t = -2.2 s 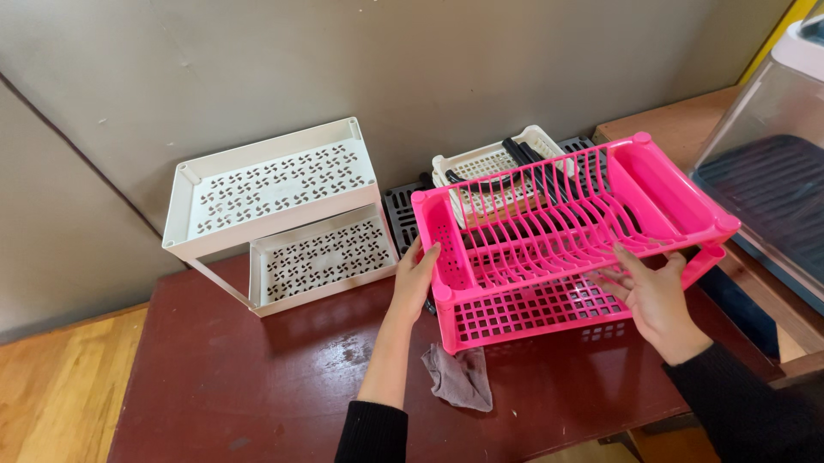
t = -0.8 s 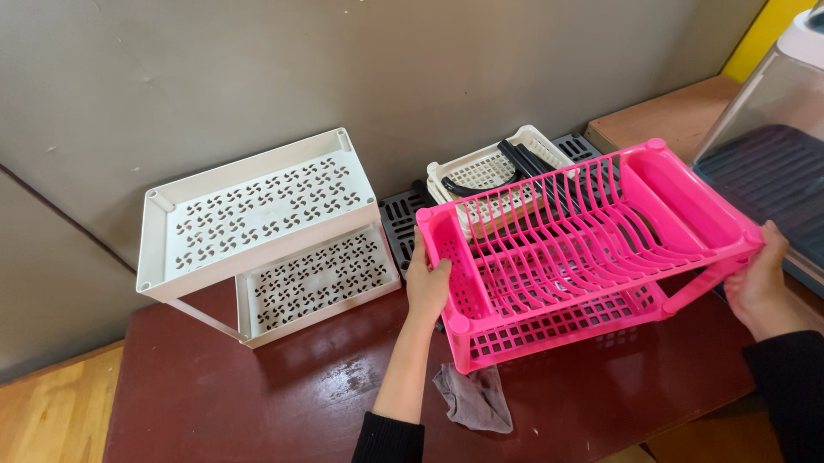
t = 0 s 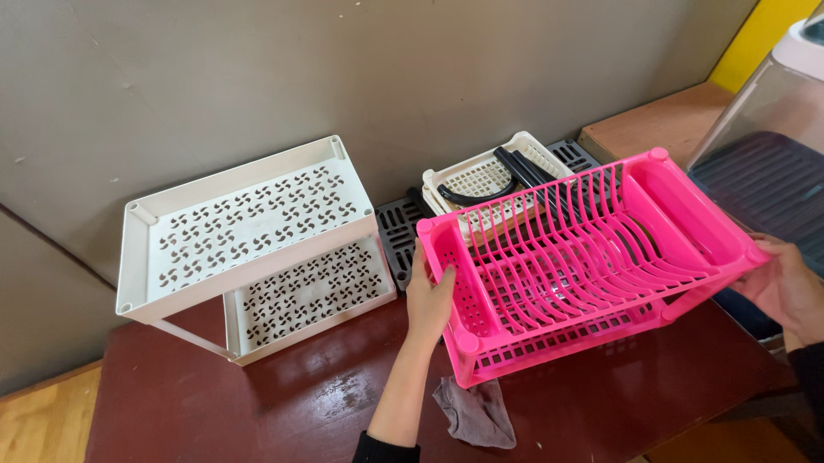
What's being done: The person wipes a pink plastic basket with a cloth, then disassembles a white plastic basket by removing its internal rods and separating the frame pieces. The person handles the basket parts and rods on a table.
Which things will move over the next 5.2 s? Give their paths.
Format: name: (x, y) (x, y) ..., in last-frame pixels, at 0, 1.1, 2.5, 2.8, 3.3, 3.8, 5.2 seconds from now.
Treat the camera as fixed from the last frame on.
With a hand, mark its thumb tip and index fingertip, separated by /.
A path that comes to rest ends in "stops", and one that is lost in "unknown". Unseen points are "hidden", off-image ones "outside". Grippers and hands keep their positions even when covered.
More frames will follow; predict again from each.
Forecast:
pink two-tier dish rack: (579, 264) (597, 264) (605, 261) (598, 266) (602, 266) (590, 263) (598, 272)
left hand: (448, 269)/(420, 242) (425, 237)/(427, 244) (437, 224)/(421, 225) (432, 206)/(419, 213) (418, 219)/(420, 228) (409, 222)/(408, 232) (434, 311)/(447, 315)
right hand: (755, 238)/(722, 238) (640, 149)/(633, 168) (649, 155)/(640, 167) (624, 153)/(628, 176) (644, 148)/(630, 153) (631, 149)/(638, 167) (670, 206)/(637, 226)

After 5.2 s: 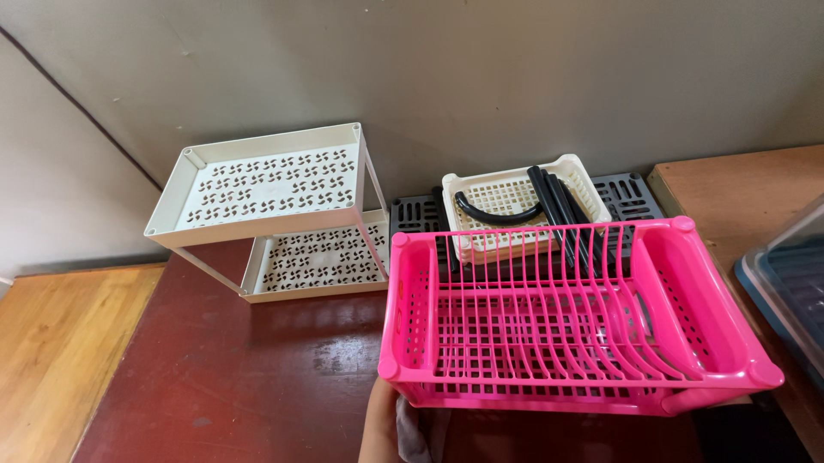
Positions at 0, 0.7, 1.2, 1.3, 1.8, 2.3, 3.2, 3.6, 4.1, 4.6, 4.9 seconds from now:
pink two-tier dish rack: (566, 319) (545, 291) (424, 295) (394, 296) (312, 311) (306, 296) (242, 310) (219, 316) stops
curved black handle: (496, 219) (496, 219) (496, 219) (496, 219) (496, 219) (496, 219) (496, 219) (496, 219) (496, 219) (503, 222) (511, 230)
left hand: (400, 306)/(420, 313) (364, 322)/(386, 324) (256, 346)/(281, 345) (231, 353)/(255, 352) (167, 361)/(187, 356) (111, 383)/(126, 369) (268, 314)/(269, 301) (401, 310)/(393, 287) (494, 312)/(491, 290) (504, 242)/(516, 217) (517, 234)/(506, 225)
right hand: (684, 272)/(643, 283) (640, 296)/(611, 299) (521, 303)/(504, 303) (486, 309)/(471, 308) (388, 330)/(381, 327) (424, 311)/(420, 301) (319, 346)/(316, 306) (454, 328)/(456, 294) (568, 271)/(601, 241) (558, 251)/(588, 212) (569, 254)/(599, 219)

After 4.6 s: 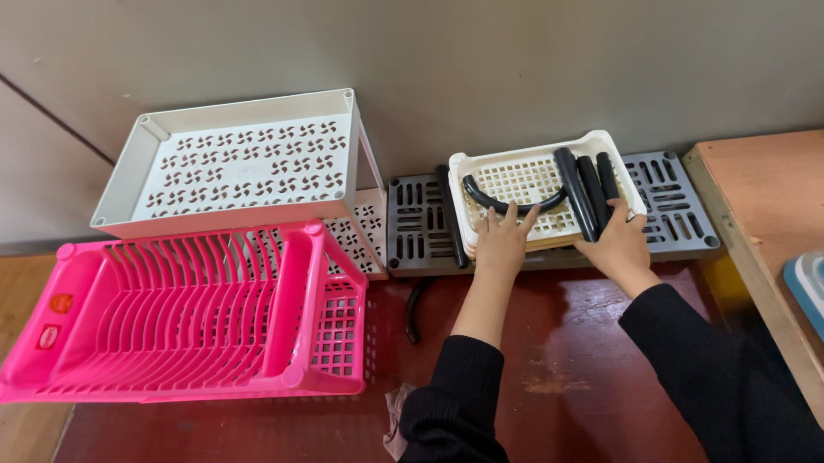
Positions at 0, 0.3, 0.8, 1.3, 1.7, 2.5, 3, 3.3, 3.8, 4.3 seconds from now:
curved black handle: (515, 210) (525, 219) (449, 179) (397, 220) (389, 268) (387, 275) stops
bundle of black rods: (588, 193) (593, 192) (563, 216) (460, 252) (429, 263) (413, 248) (399, 253) stops
white lattice basket: (541, 189) (541, 189) (541, 189) (541, 189) (541, 189) (560, 205) (597, 293) (601, 350) (564, 358) (533, 365)
white lattice basket with white rods: (543, 213) (543, 213) (543, 213) (543, 213) (543, 213) (562, 225) (597, 303) (599, 357) (563, 366) (533, 373)
left hand: (515, 233)/(531, 204) (531, 225)/(518, 213) (472, 229)/(452, 227) (409, 269)/(400, 240) (419, 250)/(413, 241) (452, 317)/(453, 306) (492, 307)/(485, 292) (512, 350)/(500, 324) (477, 354)/(464, 333) (445, 360)/(438, 343)
right hand: (577, 245)/(616, 200) (590, 249)/(628, 208) (568, 275)/(590, 229) (460, 282)/(476, 227) (430, 247)/(441, 221) (554, 269)/(553, 243) (591, 356)/(583, 338) (596, 411)/(583, 392) (570, 418)/(564, 403) (543, 418)/(532, 409)

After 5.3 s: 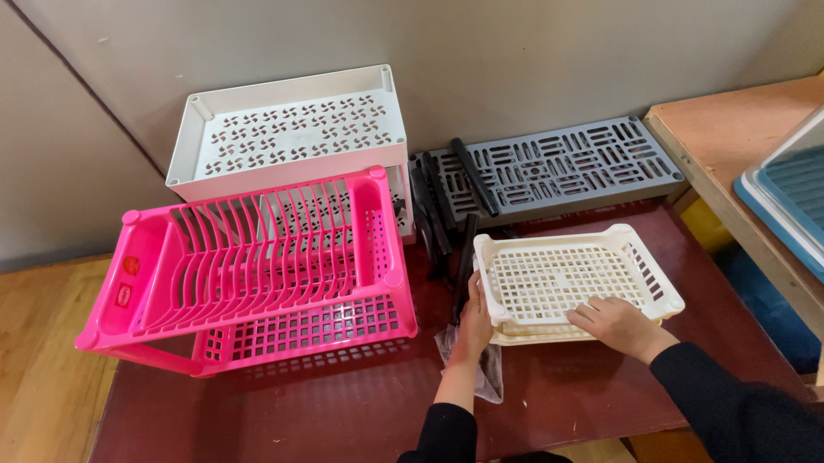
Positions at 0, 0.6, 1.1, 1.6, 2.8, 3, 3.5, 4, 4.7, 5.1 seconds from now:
white lattice basket: (574, 278) (591, 272) (656, 247) (675, 287) (666, 289) stops
white lattice basket with white rods: (561, 304) (568, 295) (560, 300) (538, 302) stops
left hand: (480, 285)/(482, 272) (507, 294)/(478, 274) (486, 303)/(474, 278) (463, 310)/(451, 284) (460, 326)/(450, 309) (457, 326)/(447, 302) (459, 320)/(454, 307) (463, 313)/(458, 305) (461, 306)/(457, 301) (475, 330)/(450, 327)
right hand: (587, 320)/(575, 313) (596, 323)/(587, 316) (640, 295)/(627, 281) (631, 300)/(630, 286) (597, 307)/(607, 297) (600, 307)/(610, 298) (595, 307)/(612, 302) (604, 295)/(614, 289) (599, 295)/(612, 290) (598, 318)/(618, 327)

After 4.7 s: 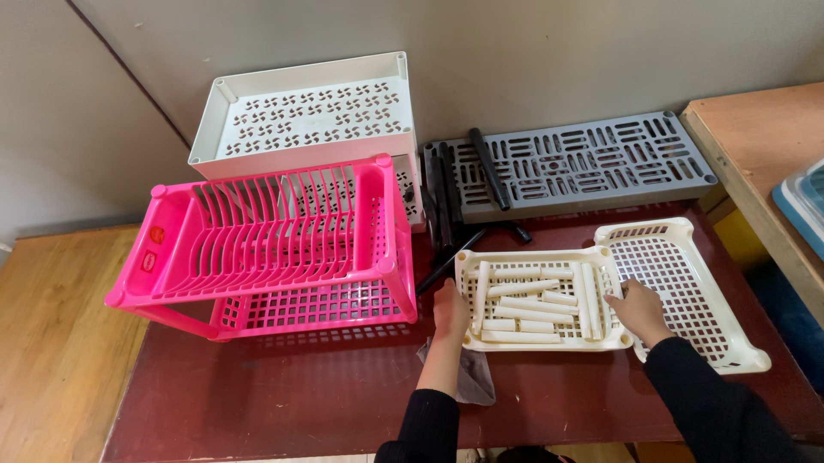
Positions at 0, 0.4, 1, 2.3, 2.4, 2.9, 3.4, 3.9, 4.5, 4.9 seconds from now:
left hand: (461, 296)/(458, 291) (473, 321)/(450, 316) (466, 327)/(455, 323) (467, 316)/(457, 314) (468, 305)/(455, 304) (463, 297)/(458, 295) (507, 295)/(484, 277) (575, 345)/(601, 322) stops
right hand: (606, 299)/(621, 295) (602, 322)/(623, 333) (610, 322)/(628, 319) (616, 318)/(619, 314) (617, 320)/(624, 312) (617, 314)/(626, 310) (624, 302)/(615, 309) (635, 317)/(622, 312) (625, 318)/(624, 306) (621, 337)/(624, 306)

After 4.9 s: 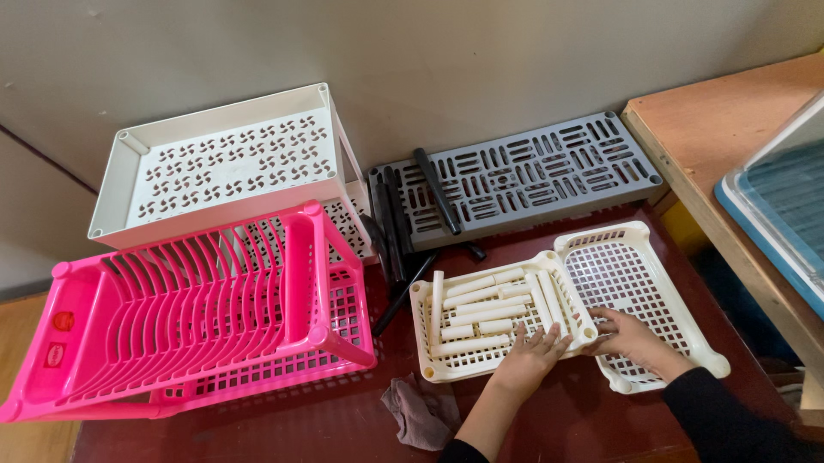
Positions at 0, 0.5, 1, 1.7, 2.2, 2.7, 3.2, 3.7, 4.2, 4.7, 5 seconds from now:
white lattice basket with white rods: (500, 316) (498, 316) (496, 316) (497, 320) (496, 329) (496, 333) (495, 334) (506, 321) (544, 291) (568, 267) (576, 263)
left hand: (538, 361)/(572, 334) (540, 358)/(568, 333) (541, 361)/(566, 335) (560, 361)/(561, 335) (541, 287)/(524, 262) (543, 280)/(530, 269) (539, 278)/(528, 271) (529, 264)/(511, 243) (481, 300)/(456, 285) (494, 304)/(476, 287) (490, 298)/(471, 285)
right hand: (588, 348)/(589, 313) (583, 351)/(583, 315) (580, 353)/(589, 316) (577, 358)/(587, 293) (571, 295)/(570, 289) (563, 288)/(560, 290) (560, 289)/(557, 291) (570, 261)/(557, 271) (601, 221)/(586, 244) (596, 194)/(597, 214) (565, 208)/(580, 219)

